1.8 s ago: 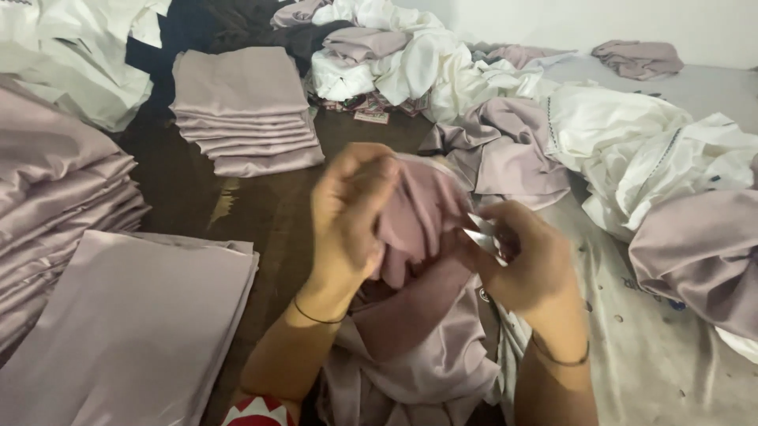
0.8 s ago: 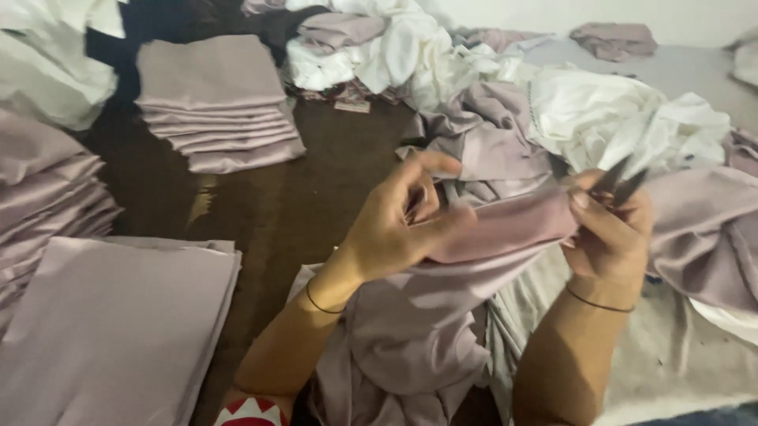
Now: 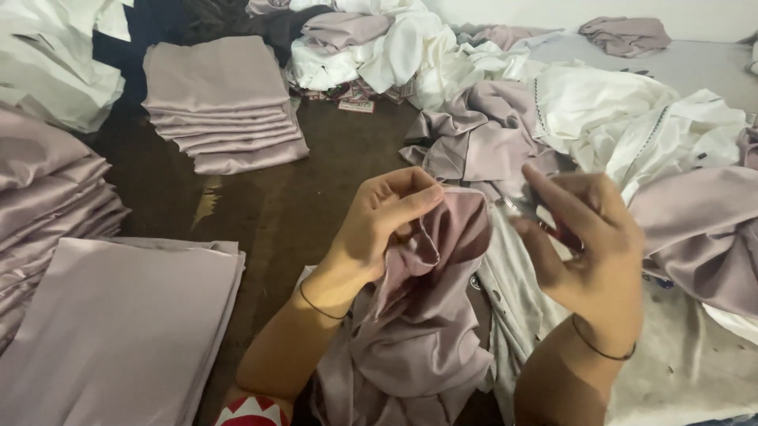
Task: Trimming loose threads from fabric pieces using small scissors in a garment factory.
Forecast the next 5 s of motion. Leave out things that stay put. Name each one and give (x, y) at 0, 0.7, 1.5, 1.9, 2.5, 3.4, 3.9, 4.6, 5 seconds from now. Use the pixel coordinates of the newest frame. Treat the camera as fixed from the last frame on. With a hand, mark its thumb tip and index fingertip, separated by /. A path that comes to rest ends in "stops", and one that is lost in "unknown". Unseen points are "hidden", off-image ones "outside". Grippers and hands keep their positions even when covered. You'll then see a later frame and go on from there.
mauve satin fabric piece: (420, 308) (421, 328) (419, 326) (419, 327) (411, 315) (385, 331) (400, 329) (409, 323) (410, 324)
small metal thread snips: (547, 225) (514, 250) (505, 255) (553, 250) (559, 233) (513, 236) (497, 218) (509, 242) (507, 241)
left hand: (439, 193)/(431, 210) (439, 228)/(439, 246) (440, 238)/(433, 254) (435, 234)/(429, 250) (415, 222)/(415, 231) (388, 191)/(389, 215) (410, 203)/(408, 213) (419, 205)/(417, 210) (427, 212)/(423, 223)
right hand: (512, 218)/(528, 175) (488, 255)/(509, 226) (502, 258)/(502, 239) (513, 236)/(532, 215) (515, 233)/(518, 238) (469, 236)/(471, 247) (443, 234)/(451, 225) (474, 231)/(496, 205) (475, 232)/(491, 210)

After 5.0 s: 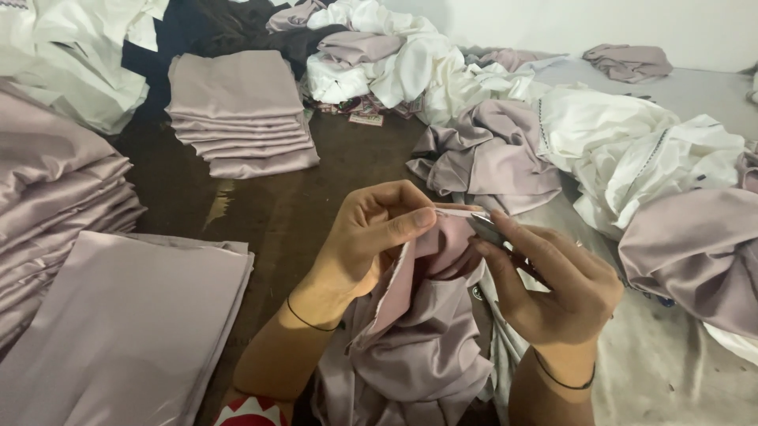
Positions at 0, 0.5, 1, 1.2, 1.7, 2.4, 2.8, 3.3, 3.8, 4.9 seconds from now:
mauve satin fabric piece: (415, 322) (414, 323) (413, 327) (411, 332) (408, 338) (406, 339) (405, 339) (406, 342) (411, 344) (420, 328)
small metal thread snips: (509, 247) (500, 240) (489, 239) (491, 247) (502, 267) (492, 261) (489, 259) (482, 255) (531, 272) (543, 237)
left hand: (435, 217)/(430, 227) (429, 209)/(429, 222) (427, 210)/(429, 226) (439, 219)/(451, 233) (441, 226)/(453, 236) (445, 237)/(461, 233) (445, 234)/(461, 237) (447, 236)/(465, 239) (449, 234)/(467, 236) (446, 235)/(423, 244)
right hand: (479, 239)/(495, 217) (486, 237)/(498, 220) (487, 247)/(495, 232) (484, 254)/(497, 235) (479, 268)/(499, 235) (481, 265)/(498, 242) (486, 264)/(496, 245) (488, 262)/(493, 248) (480, 273)/(486, 276) (504, 226)/(509, 237)

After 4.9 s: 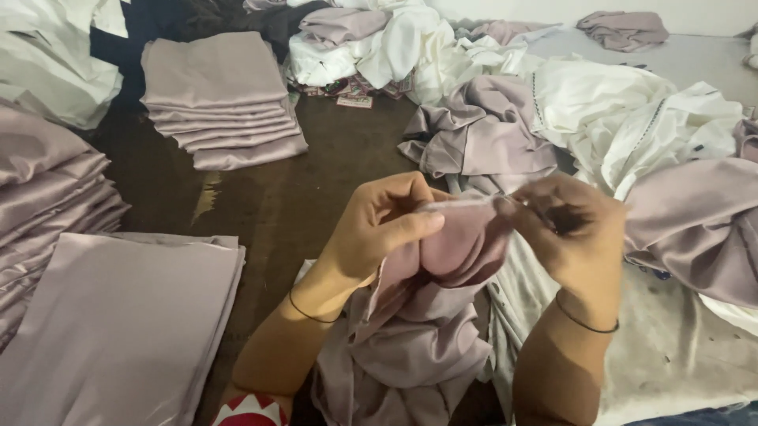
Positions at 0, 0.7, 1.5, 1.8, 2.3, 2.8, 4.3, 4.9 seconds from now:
small metal thread snips: (540, 215) (532, 238) (502, 241) (493, 239) (487, 238) (487, 237) (546, 241) (547, 223)
left hand: (439, 218)/(416, 228) (436, 222)/(409, 236) (436, 231)/(414, 242) (432, 228)/(407, 241) (433, 231)/(405, 245) (431, 231)/(405, 243) (435, 219)/(419, 222) (433, 183)/(425, 146)
right hand: (500, 205)/(505, 217) (481, 248)/(518, 211) (488, 245)/(509, 232) (485, 239)/(503, 231) (487, 239)/(502, 233) (485, 238)/(501, 233) (494, 239)/(497, 246) (504, 218)/(519, 178)

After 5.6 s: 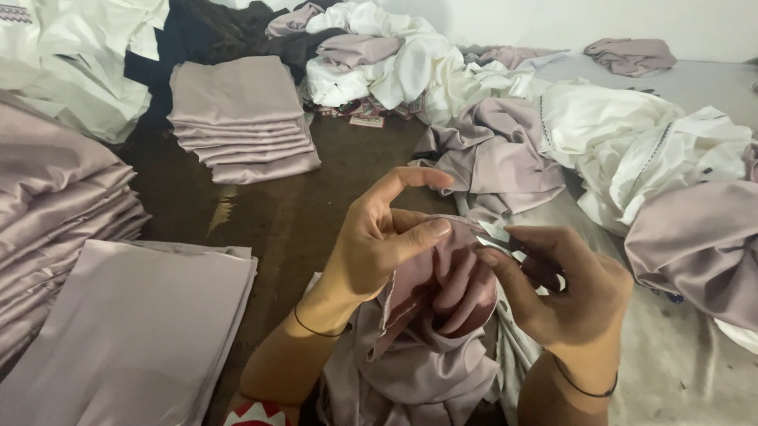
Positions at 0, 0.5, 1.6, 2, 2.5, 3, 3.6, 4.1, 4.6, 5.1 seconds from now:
mauve satin fabric piece: (420, 334) (420, 340) (420, 350) (418, 351) (425, 345) (430, 339) (418, 318) (417, 290) (416, 314) (407, 302)
small metal thread snips: (526, 260) (524, 261) (527, 265) (523, 266) (568, 260) (576, 229) (482, 222) (546, 200) (536, 213) (520, 202)
left hand: (448, 228)/(449, 187) (451, 236)/(457, 196) (453, 249)/(470, 207) (455, 251)/(463, 209) (452, 261)/(467, 220) (466, 241)/(484, 235) (408, 180)/(412, 178) (343, 160)/(343, 179) (455, 270)/(461, 218) (439, 267)/(446, 222)
right hand: (482, 255)/(512, 237) (485, 257)/(510, 244) (488, 265)/(508, 255) (482, 273)/(512, 251) (509, 253)/(513, 268) (539, 235)/(546, 258) (453, 234)/(463, 223) (519, 208)/(548, 225) (522, 221)/(504, 232) (501, 206)/(503, 235)

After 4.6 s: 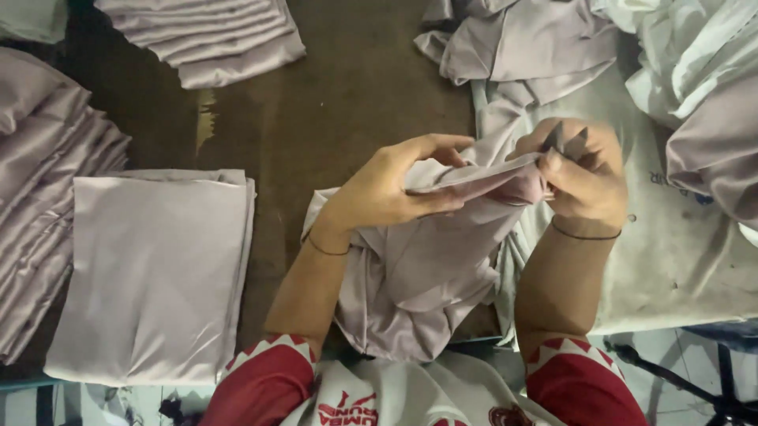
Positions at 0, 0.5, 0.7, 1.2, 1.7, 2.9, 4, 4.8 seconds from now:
mauve satin fabric piece: (417, 254) (408, 244) (410, 237) (402, 238) (406, 241) (401, 243) (399, 253) (398, 262)
small metal thread snips: (565, 144) (547, 129) (550, 127) (526, 146) (523, 175) (514, 175) (468, 187) (449, 196)
left hand: (461, 205)/(472, 143) (442, 209)/(454, 150) (420, 170)/(412, 173) (395, 158)/(384, 167) (404, 165)/(404, 167) (414, 176)/(369, 191) (427, 191)/(381, 212) (429, 219)/(394, 216)
right hand: (545, 158)/(522, 163) (522, 137)/(521, 168) (520, 127)/(529, 167) (497, 139)/(504, 98) (480, 182)/(501, 148) (490, 177)/(498, 149) (482, 183)/(470, 181) (466, 189)/(460, 189)

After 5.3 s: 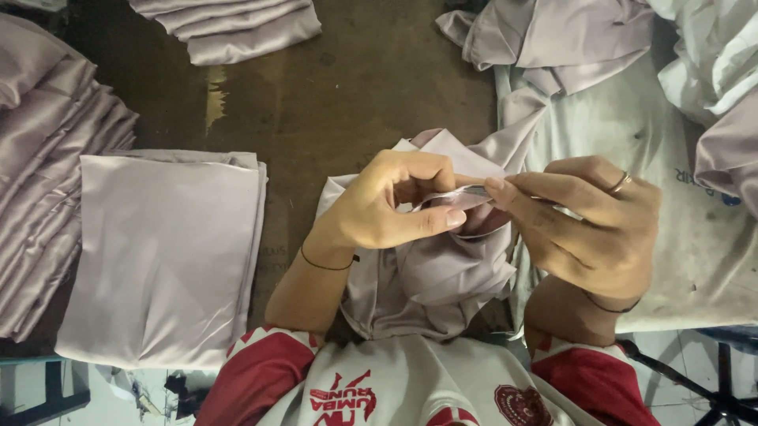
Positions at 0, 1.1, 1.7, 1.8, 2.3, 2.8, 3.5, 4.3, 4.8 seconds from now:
mauve satin fabric piece: (426, 258) (427, 242) (419, 246) (419, 245) (419, 247) (416, 249) (420, 249) (412, 209) (399, 216)
small metal thread snips: (478, 192) (564, 166) (506, 172) (503, 168) (499, 159) (503, 169) (490, 161) (566, 101) (659, 130)
left hand: (464, 215)/(423, 212) (445, 158)/(409, 172) (430, 135)/(395, 158) (429, 136)/(395, 157) (437, 138)/(400, 159) (443, 142)/(408, 164) (443, 143)/(423, 172) (204, 69)/(219, 111) (127, 79)/(164, 122)
right hand: (524, 190)/(493, 194) (520, 158)/(516, 170) (467, 170)/(497, 142) (468, 169)/(494, 142) (479, 157)/(496, 145) (469, 169)/(496, 143) (475, 161)/(491, 153) (528, 111)/(554, 68) (620, 117)/(622, 156)

